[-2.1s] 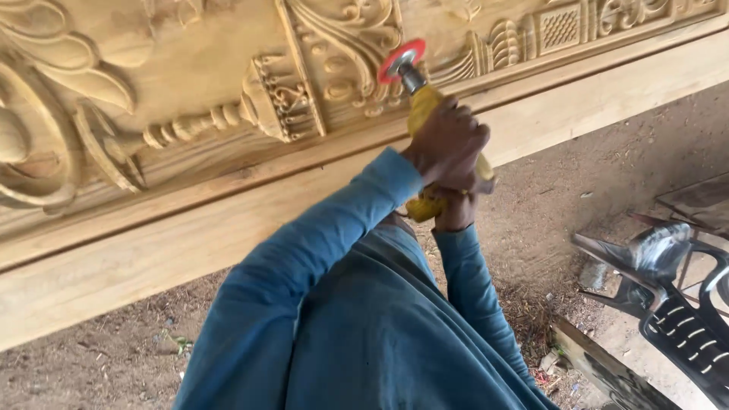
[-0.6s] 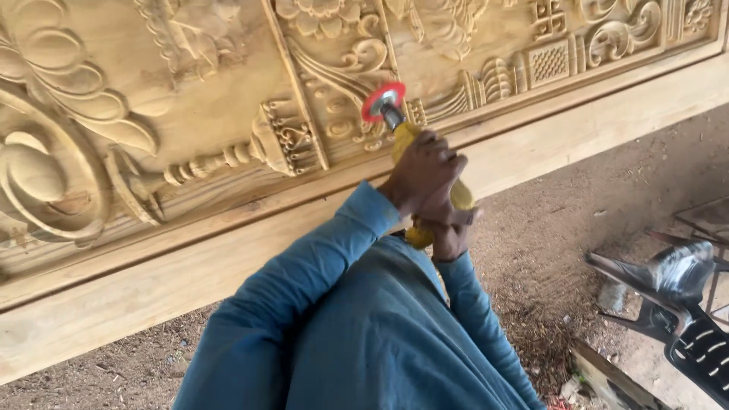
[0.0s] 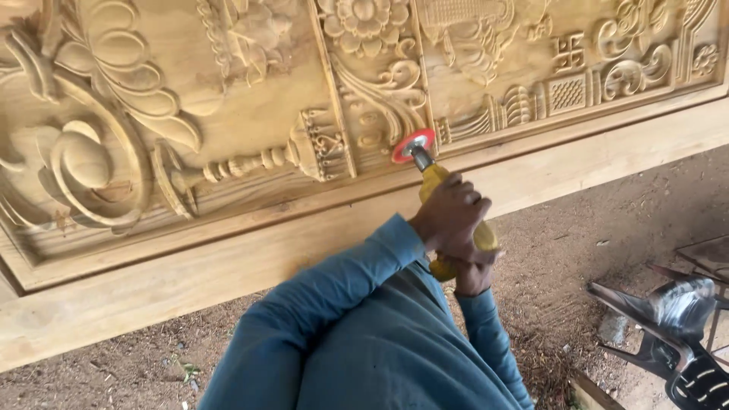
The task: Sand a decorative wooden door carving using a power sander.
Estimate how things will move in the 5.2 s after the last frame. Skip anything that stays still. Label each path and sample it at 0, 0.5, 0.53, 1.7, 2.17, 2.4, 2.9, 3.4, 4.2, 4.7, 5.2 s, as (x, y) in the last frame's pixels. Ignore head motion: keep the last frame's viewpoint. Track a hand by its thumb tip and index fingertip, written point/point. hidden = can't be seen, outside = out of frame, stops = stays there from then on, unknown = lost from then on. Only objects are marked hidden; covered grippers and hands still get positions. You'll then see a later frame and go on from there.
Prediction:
yellow power sander with red wheel: (444, 197) (395, 89) (391, 85) (429, 89) (378, 103) (345, 89) (368, 116) (408, 134) (442, 65) (425, 9) (414, 9)
left hand: (503, 257)/(476, 205) (462, 130)/(429, 97) (461, 123)/(425, 91) (496, 135)/(469, 91) (412, 165)/(399, 123) (392, 156)/(392, 105) (387, 169)/(389, 131) (451, 181)/(441, 142) (527, 91)/(479, 69) (506, 4)/(470, 9) (473, 15)/(447, 11)
right hand: (451, 250)/(459, 228) (414, 152)/(415, 137) (413, 146)/(412, 132) (440, 161)/(439, 153) (366, 172)/(364, 163) (335, 162)/(331, 154) (329, 158)/(330, 152) (386, 178)/(387, 170) (479, 131)/(474, 114) (481, 63)/(463, 57) (469, 77)/(453, 61)

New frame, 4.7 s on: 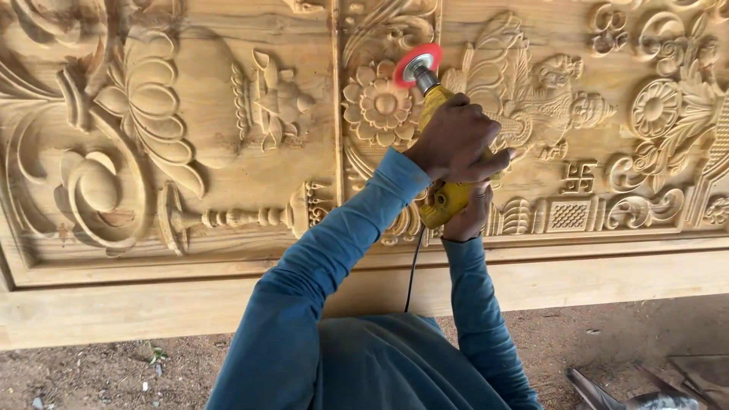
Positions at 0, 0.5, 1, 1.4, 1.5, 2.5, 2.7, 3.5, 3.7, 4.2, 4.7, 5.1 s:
yellow power sander with red wheel: (442, 128) (431, 126) (419, 118) (394, 99) (404, 107) (429, 127) (447, 157) (447, 172) (446, 175) (442, 176) (414, 188) (412, 191)
left hand: (513, 157)/(480, 146) (477, 164)/(456, 149) (457, 158)/(442, 140) (430, 139)/(416, 125) (431, 144)/(416, 130) (464, 168)/(447, 151) (483, 197)/(458, 179) (483, 231)/(460, 210) (481, 232)/(458, 209) (477, 232)/(455, 213) (440, 241)/(420, 220) (438, 244)/(417, 225)
right hand: (486, 184)/(473, 169) (472, 194)/(463, 169) (456, 184)/(450, 158) (441, 169)/(436, 165) (440, 169)/(438, 156) (462, 201)/(468, 183) (493, 229)/(491, 203) (496, 241)/(500, 223) (498, 236)/(504, 215) (492, 228)/(499, 210) (465, 231)/(474, 213) (464, 237)/(465, 217)

